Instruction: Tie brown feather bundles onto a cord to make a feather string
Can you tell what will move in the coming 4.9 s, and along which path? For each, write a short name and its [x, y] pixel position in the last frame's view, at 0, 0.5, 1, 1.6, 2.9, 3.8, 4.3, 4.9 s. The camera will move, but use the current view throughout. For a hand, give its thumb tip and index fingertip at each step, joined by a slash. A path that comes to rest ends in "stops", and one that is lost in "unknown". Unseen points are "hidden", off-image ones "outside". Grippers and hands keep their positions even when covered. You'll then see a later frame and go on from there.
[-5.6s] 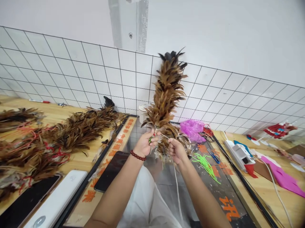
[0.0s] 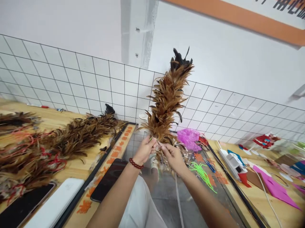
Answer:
brown feather string with black tip: [168, 98] [174, 113] [196, 135] [185, 169] [169, 111] [192, 165] [182, 130] [171, 93]
white cord: [177, 184] [187, 183] [181, 178] [230, 186] [179, 191] [220, 167] [209, 183] [194, 207]
left hand: [160, 139]/[156, 141] [159, 143]/[155, 139] [164, 150]/[164, 146] [148, 158]/[149, 157] [157, 139]/[151, 139] [155, 147]/[152, 150] unknown
right hand: [162, 148]/[159, 150] [169, 151]/[169, 154] [162, 135]/[164, 137] [216, 160]/[217, 162] [170, 155]/[169, 161] [207, 137]/[209, 141] unknown

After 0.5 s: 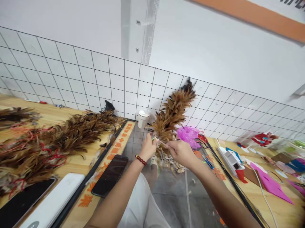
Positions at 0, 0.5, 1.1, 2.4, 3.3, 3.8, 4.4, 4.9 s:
brown feather string with black tip: [174, 110] [196, 132] [184, 165] [170, 108] [191, 161] [182, 127] [172, 89] [172, 105]
white cord: [186, 179] [180, 174] [228, 181] [178, 185] [218, 163] [208, 178] [192, 201] [176, 184]
left hand: [159, 139]/[155, 135] [164, 146]/[163, 142] [148, 154]/[149, 153] [156, 136]/[150, 136] [154, 143]/[152, 147] unknown
right hand: [169, 147]/[169, 151] [162, 132]/[163, 133] [215, 156]/[215, 159] [170, 152]/[168, 158] [206, 135]/[209, 138] unknown

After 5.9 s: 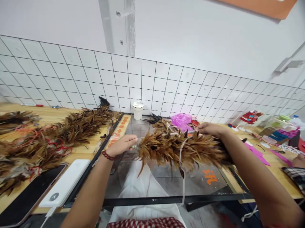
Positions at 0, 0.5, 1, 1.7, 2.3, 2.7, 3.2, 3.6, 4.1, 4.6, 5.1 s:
brown feather string with black tip: [180, 149] [168, 121] [158, 97] [149, 109] [149, 107] [145, 108] [153, 110] [158, 112] [142, 106] [138, 101] [162, 116]
white cord: [182, 149] [181, 165] [179, 188] [163, 174] [167, 163] [171, 166] [172, 166] [170, 166] [174, 163] [177, 160] [174, 164]

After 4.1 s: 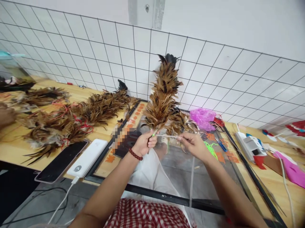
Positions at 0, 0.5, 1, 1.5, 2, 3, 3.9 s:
brown feather string with black tip: [163, 94] [160, 86] [184, 109] [193, 131] [190, 133] [202, 98] [194, 114]
white cord: [193, 166] [197, 163] [192, 166] [184, 163] [181, 161] hidden [203, 170]
left hand: [154, 130]/[158, 133] [155, 131]/[158, 134] [163, 134]/[160, 137] [160, 144]/[158, 146] [159, 147]/[161, 143] [150, 130]/[145, 132] [167, 133]/[167, 134]
right hand: [179, 138]/[179, 144] [184, 137]/[184, 142] [178, 132]/[177, 132] [167, 129]/[166, 130] [163, 129]/[162, 130] unknown

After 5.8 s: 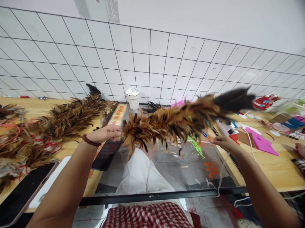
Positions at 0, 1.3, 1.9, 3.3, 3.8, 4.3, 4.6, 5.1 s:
brown feather string with black tip: [179, 120] [167, 78] [162, 85] [158, 103] [177, 119] [168, 138] [165, 128] [162, 73]
white cord: [223, 165] [171, 163] [165, 164] [176, 155] [147, 129] [183, 141] [209, 167] [174, 162]
left hand: [124, 136]/[117, 137] [151, 121]/[153, 125] [150, 124]/[147, 129] [148, 128]/[145, 132] [146, 136]/[146, 136] [130, 142]/[135, 138] [120, 136]/[123, 132] [142, 119]/[137, 124]
right hand: [210, 142]/[215, 145] [168, 127]/[163, 124] [158, 129]/[160, 132] [157, 137]/[156, 136] [145, 121]/[147, 123] [168, 123]/[171, 124] [200, 139]/[203, 144] [151, 126]/[152, 123]

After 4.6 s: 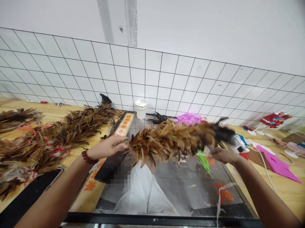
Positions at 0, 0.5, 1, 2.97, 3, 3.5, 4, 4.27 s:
brown feather string with black tip: [174, 141] [174, 89] [164, 100] hidden hidden [181, 82] [174, 109] hidden
white cord: [221, 189] [184, 179] [165, 173] [210, 143] [205, 144] [174, 168] [213, 160] hidden
left hand: [129, 146]/[131, 141] [153, 131]/[147, 135] [152, 134]/[147, 137] unknown
right hand: [208, 155]/[212, 161] [160, 138]/[161, 134] [156, 141]/[153, 146] [229, 140]/[229, 143] [229, 140]/[229, 143] [159, 143]/[156, 134] [156, 143]/[154, 145] [144, 134]/[147, 138]

